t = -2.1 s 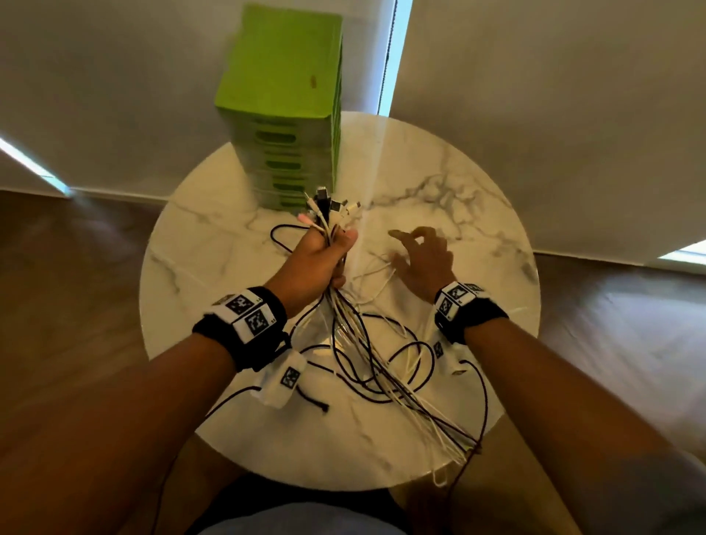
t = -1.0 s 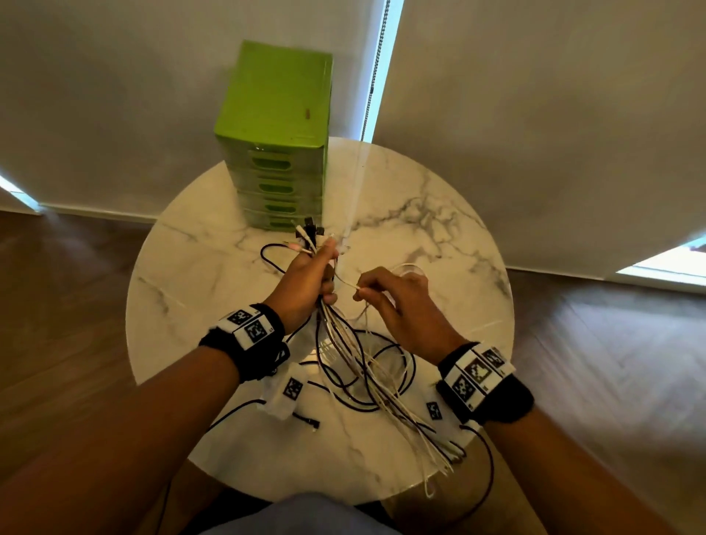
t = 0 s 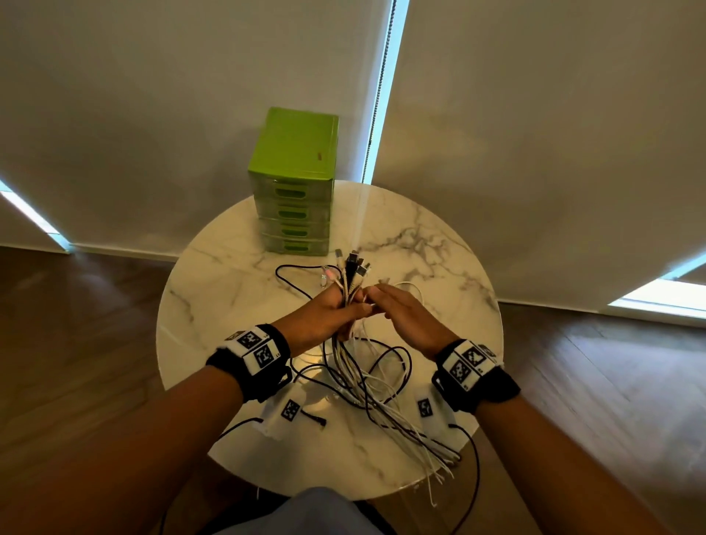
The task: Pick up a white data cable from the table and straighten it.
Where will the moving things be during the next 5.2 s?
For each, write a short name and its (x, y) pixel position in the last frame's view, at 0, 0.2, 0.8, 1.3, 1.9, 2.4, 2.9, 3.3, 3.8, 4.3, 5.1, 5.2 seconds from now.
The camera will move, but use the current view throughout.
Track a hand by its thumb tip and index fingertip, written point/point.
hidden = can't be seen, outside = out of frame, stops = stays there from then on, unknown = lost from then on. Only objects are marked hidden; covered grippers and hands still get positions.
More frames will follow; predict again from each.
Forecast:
bundle of black and white cables: (342, 344) (336, 345) (344, 345) (319, 312) (331, 326) (289, 300) (313, 330) (301, 315) (346, 319) (461, 372) (486, 398) (485, 398)
white data cable: (373, 309) (368, 305) (361, 322) (363, 329) (343, 286) (357, 323) (337, 295) (360, 315) (402, 287) (503, 400) (518, 443) (517, 468)
left hand: (369, 306)/(369, 306) (367, 300)/(361, 305) (349, 270)/(352, 299) (300, 216)/(306, 249) (331, 243)/(345, 273) (258, 199)/(267, 221) (326, 238)/(327, 269) (285, 222)/(293, 231) (352, 247)/(355, 255) (524, 320)/(520, 324) (533, 330)/(524, 356) (531, 327)/(521, 353)
right hand: (374, 289)/(361, 304) (373, 277)/(369, 290) (349, 301)/(356, 319) (373, 331)/(389, 364) (340, 265)/(324, 275) (377, 339)/(388, 364) (335, 258)/(336, 291) (374, 328)/(383, 354) (425, 292)/(407, 282) (524, 410)/(517, 420) (509, 457)/(527, 412) (489, 426)/(505, 377)

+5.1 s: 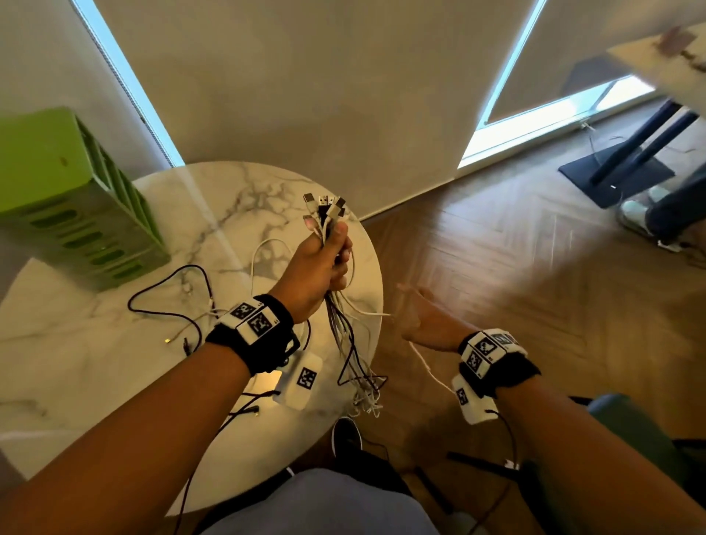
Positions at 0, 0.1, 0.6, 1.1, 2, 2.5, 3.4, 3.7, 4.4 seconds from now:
bundle of black and white cables: (335, 300) (335, 301) (302, 286) (338, 285) (408, 264) (453, 248) (325, 257) (256, 266) (118, 391)
white data cable: (392, 317) (385, 338) (385, 276) hidden hidden hidden hidden hidden hidden
left hand: (341, 221)/(346, 247) (338, 220)/(342, 247) (277, 203)/(286, 231) (355, 220)/(357, 223) (408, 297)/(398, 287) (443, 309)/(426, 269) (324, 192)/(311, 217) (216, 191)/(213, 214) (90, 305)/(64, 337)
right hand: (398, 331)/(398, 288) (364, 319)/(360, 273) (398, 279)/(403, 295) (322, 267)/(314, 256) (400, 240)/(414, 262) (437, 229)/(453, 230) (353, 282)/(385, 299) (294, 330)/(331, 319) (235, 349)/(243, 339)

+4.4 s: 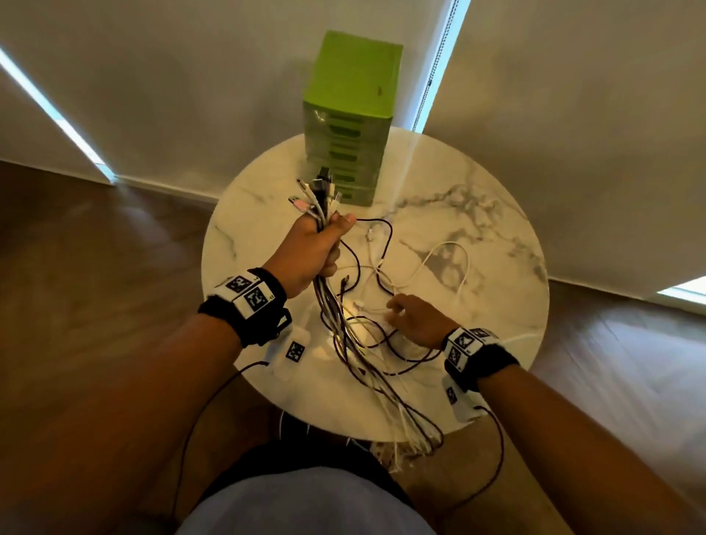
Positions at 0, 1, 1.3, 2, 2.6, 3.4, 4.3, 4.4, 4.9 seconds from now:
bundle of black and white cables: (327, 296) (340, 281) (350, 283) (295, 253) (330, 287) (291, 258) (300, 266) (310, 266) (448, 308)
white data cable: (377, 312) (402, 240) (377, 259) (374, 277) (371, 246) (317, 204) (354, 182) (385, 200) (514, 288)
left hand: (351, 219)/(327, 233) (359, 216)/(345, 226) (368, 191)/(381, 222) (261, 125)/(279, 167) (345, 193)/(357, 218) (298, 147)/(304, 174) (314, 160)/(318, 173) (330, 164)/(332, 178) (508, 242)/(502, 256)
right hand: (386, 316)/(391, 311) (400, 198)/(401, 201) (370, 221)/(359, 212) (395, 293)/(400, 318) (367, 225)/(360, 255) (417, 281)/(421, 306) (418, 271)/(417, 291) (434, 253)/(423, 261) (517, 359)/(525, 327)

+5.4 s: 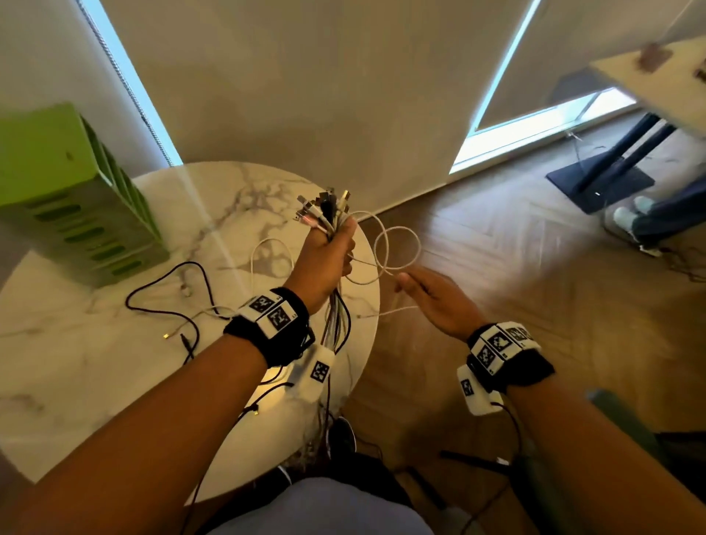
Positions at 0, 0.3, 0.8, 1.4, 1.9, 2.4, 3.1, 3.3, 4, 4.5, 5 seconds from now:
bundle of black and white cables: (334, 303) (338, 300) (352, 299) (331, 285) (362, 270) (374, 265) (464, 234) (464, 229) (364, 257) (247, 262) (155, 335)
white data cable: (392, 252) (380, 266) (385, 270) (399, 292) hidden hidden hidden hidden hidden hidden hidden
left hand: (351, 220)/(348, 235) (341, 219)/(343, 232) (360, 225)/(362, 245) (331, 207)/(330, 229) (376, 228)/(372, 241) (390, 267)/(392, 228) (466, 309)/(455, 296) (440, 259)/(439, 254) (383, 198)/(369, 215) (214, 188)/(203, 199) (98, 262)/(91, 283)
right hand: (402, 277)/(395, 289) (421, 331)/(427, 346) (387, 278)/(368, 272) (426, 330)/(425, 328) (347, 261)/(338, 258) (363, 247)/(360, 259) (460, 185)/(471, 204) (450, 220)/(472, 215) (361, 320)/(381, 329) (306, 341)/(314, 312) (219, 306)/(254, 318)

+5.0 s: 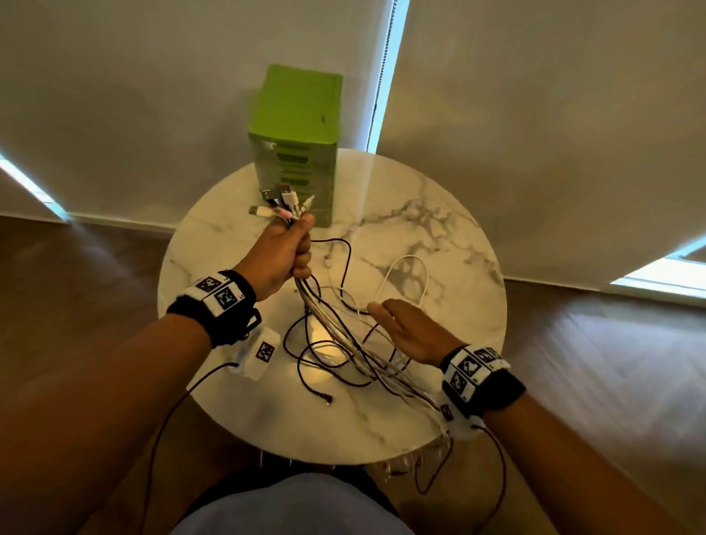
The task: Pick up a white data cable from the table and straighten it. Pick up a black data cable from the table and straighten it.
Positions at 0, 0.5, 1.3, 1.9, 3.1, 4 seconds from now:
bundle of black and white cables: (312, 298) (289, 305) (335, 300) (325, 284) (321, 279) (344, 292)
white data cable: (397, 265) (392, 267) (362, 272) (384, 295) (398, 284) (377, 266)
left hand: (309, 217)/(298, 231) (289, 240)/(277, 251) (348, 222)/(342, 247) (311, 184)/(312, 217) (312, 177)/(317, 202) (341, 203)/(350, 225)
right hand: (371, 305)/(386, 330) (335, 299)/(343, 295) (342, 269)/(342, 269) (397, 306)/(408, 328) (415, 290)/(429, 317) (386, 270)/(392, 292)

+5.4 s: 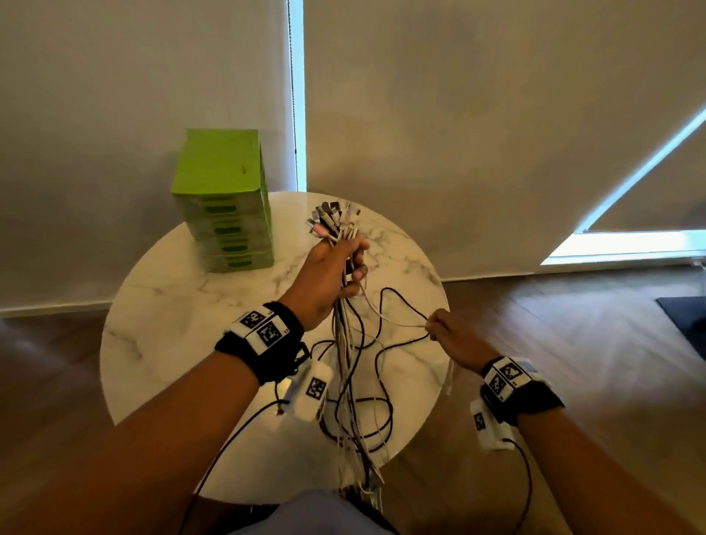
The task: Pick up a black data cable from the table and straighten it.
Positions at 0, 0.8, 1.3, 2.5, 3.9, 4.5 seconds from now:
bundle of black and white cables: (343, 320) (381, 343) (392, 351) (402, 368) (34, 370) (24, 377)
white data cable: (403, 324) (444, 295) (421, 393) hidden hidden hidden
black data cable: (377, 370) (349, 399) stops
left hand: (356, 239)/(364, 250) (407, 259)/(416, 277) (411, 263)/(416, 284) (440, 295)/(435, 321) (37, 394)/(28, 398) outside/(36, 360)
right hand: (425, 324)/(425, 333) (456, 308)/(446, 313) (414, 362)/(416, 325) (382, 349)/(383, 365) outside outside/(23, 383)

